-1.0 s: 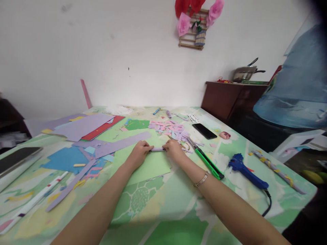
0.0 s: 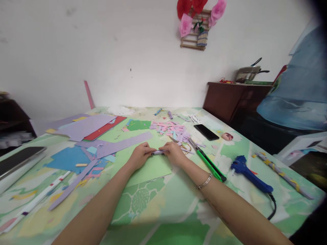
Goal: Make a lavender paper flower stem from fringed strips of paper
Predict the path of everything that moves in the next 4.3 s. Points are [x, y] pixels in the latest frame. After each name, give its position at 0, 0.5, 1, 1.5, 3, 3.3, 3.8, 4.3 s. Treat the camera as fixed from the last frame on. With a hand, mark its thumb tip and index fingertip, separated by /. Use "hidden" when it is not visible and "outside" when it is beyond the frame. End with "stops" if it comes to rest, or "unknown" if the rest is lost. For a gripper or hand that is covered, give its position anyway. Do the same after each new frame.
short curled lavender paper piece: [158, 152] [157, 151] [157, 152] [156, 147] [156, 144] [156, 141] [168, 147] [186, 167]
left hand: [151, 152]/[157, 151] [153, 151]/[153, 152] [153, 152]/[153, 153] [146, 143]/[148, 144] [145, 145]/[145, 147] [144, 143]/[144, 145] [159, 159]/[159, 163] [176, 187]/[181, 172]
right hand: [165, 151]/[159, 150] [164, 150]/[159, 150] [164, 151]/[155, 150] [164, 149]/[160, 148] [172, 143]/[170, 140] [175, 138]/[173, 135] [179, 135]/[178, 132] [171, 150]/[170, 148]

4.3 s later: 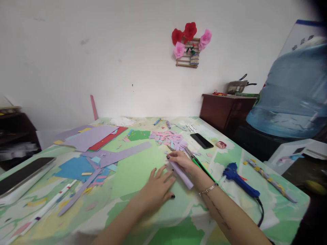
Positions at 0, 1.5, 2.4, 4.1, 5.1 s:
short curled lavender paper piece: [181, 174] [166, 179] [168, 144] [183, 181] [169, 196]
long lavender paper strip: [126, 153] [126, 153] [126, 153] [118, 152] [153, 185]
large light green paper sheet: [140, 166] [121, 161] stops
left hand: [172, 193]/[176, 179] [165, 168]/[157, 166] [135, 149]/[133, 151] [122, 152]/[116, 151] [154, 173]/[154, 167]
right hand: [168, 159]/[167, 156] [166, 169]/[164, 157] [163, 143]/[162, 143] [170, 166]/[164, 149] [165, 191]/[159, 168]

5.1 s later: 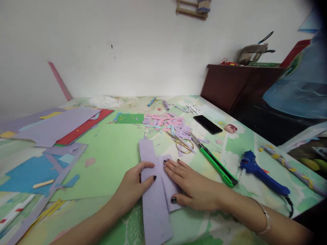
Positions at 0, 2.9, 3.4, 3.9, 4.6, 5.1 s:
short curled lavender paper piece: [171, 184] [173, 171] stops
long lavender paper strip: [154, 191] [147, 159] [147, 159] [147, 159] [147, 159] [159, 188]
white marker with purple tip: hidden [192, 109] [189, 106] [182, 114] [170, 128] [181, 132]
small white marker cap: hidden hidden hidden [183, 104] [168, 120] [173, 156]
right hand: [173, 201]/[161, 169] [195, 109]/[196, 108] [188, 107]/[190, 107] [181, 123]/[179, 121] [168, 133]/[170, 139] [179, 128]/[177, 131]

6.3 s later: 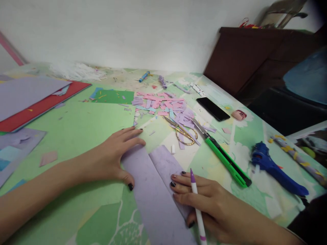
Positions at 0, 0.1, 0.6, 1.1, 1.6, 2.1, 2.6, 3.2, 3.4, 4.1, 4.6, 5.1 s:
long lavender paper strip: [156, 197] [156, 198] [158, 197] [156, 201] [157, 199] [158, 196] [159, 204] [144, 180] [143, 178] [143, 168] [142, 165] [141, 165]
white marker with purple tip: [198, 208] [198, 207] [204, 207] [203, 206] [202, 202] [200, 206] [200, 202] stops
left hand: [134, 180]/[144, 145] [135, 182]/[142, 149] [138, 178]/[144, 150] [152, 153]/[143, 152] [154, 159]/[146, 157] [149, 152]/[152, 135] [142, 205]/[158, 182] [159, 214]/[167, 196] [160, 210]/[168, 193] [158, 199]/[169, 183] [158, 194]/[167, 180] [157, 194]/[168, 180]
right hand: [190, 215]/[172, 202] [193, 214]/[173, 202] [192, 214]/[181, 215] [194, 217]/[182, 210] [197, 200]/[185, 201] [188, 233]/[178, 198] [187, 229]/[177, 196] [201, 239]/[178, 202] [203, 239]/[177, 202] outside/[178, 201] [202, 241]/[178, 204] [203, 239]/[177, 204]

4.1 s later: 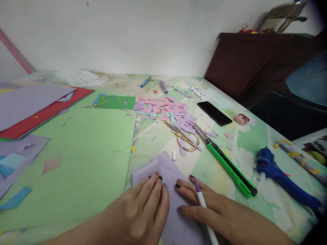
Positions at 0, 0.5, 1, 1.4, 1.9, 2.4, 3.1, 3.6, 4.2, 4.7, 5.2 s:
short curled lavender paper piece: [173, 187] [173, 188] [174, 190] [177, 199] [178, 210] stops
long lavender paper strip: [144, 176] [143, 172] [142, 172] [141, 174] [140, 177] [142, 164] [143, 158] stops
white marker with purple tip: [205, 214] [205, 215] [204, 215] [219, 227] [235, 241] [233, 240] outside outside outside stops
left hand: [158, 210]/[170, 193] [158, 205]/[168, 190] [157, 205]/[168, 190] [159, 206]/[171, 192] [164, 213]/[173, 195] [158, 212]/[170, 188] [172, 222]/[170, 187] [171, 217]/[172, 185] [174, 221]/[171, 185] stops
right hand: outside/[179, 214] outside/[179, 216] outside/[178, 217] outside/[196, 237] outside outside outside outside/[214, 242] outside/[210, 243] outside outside

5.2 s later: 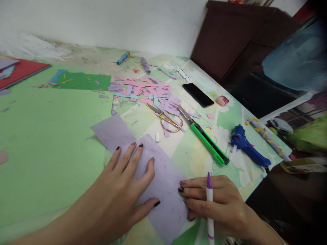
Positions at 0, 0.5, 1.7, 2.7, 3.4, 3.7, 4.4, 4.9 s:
short curled lavender paper piece: [162, 186] [162, 187] [161, 188] [160, 190] [158, 191] [152, 189] stops
long lavender paper strip: [123, 142] [123, 142] [123, 142] [123, 142] [117, 140] [113, 139] stops
white marker with purple tip: [210, 211] [210, 211] [208, 210] [205, 214] [181, 174] [165, 138] [164, 141] [161, 126]
left hand: [156, 195]/[155, 165] [156, 195]/[157, 165] [149, 204]/[161, 172] [150, 211]/[157, 173] [143, 212]/[155, 169] [143, 216]/[154, 169] [143, 216]/[155, 170] [143, 212]/[153, 169]
right hand: [191, 215]/[188, 209] [191, 214]/[187, 207] [190, 211]/[186, 205] [191, 236]/[178, 201] [174, 171]/[157, 163] [160, 135]/[148, 130] [152, 136]/[146, 140] [146, 118]/[142, 126]

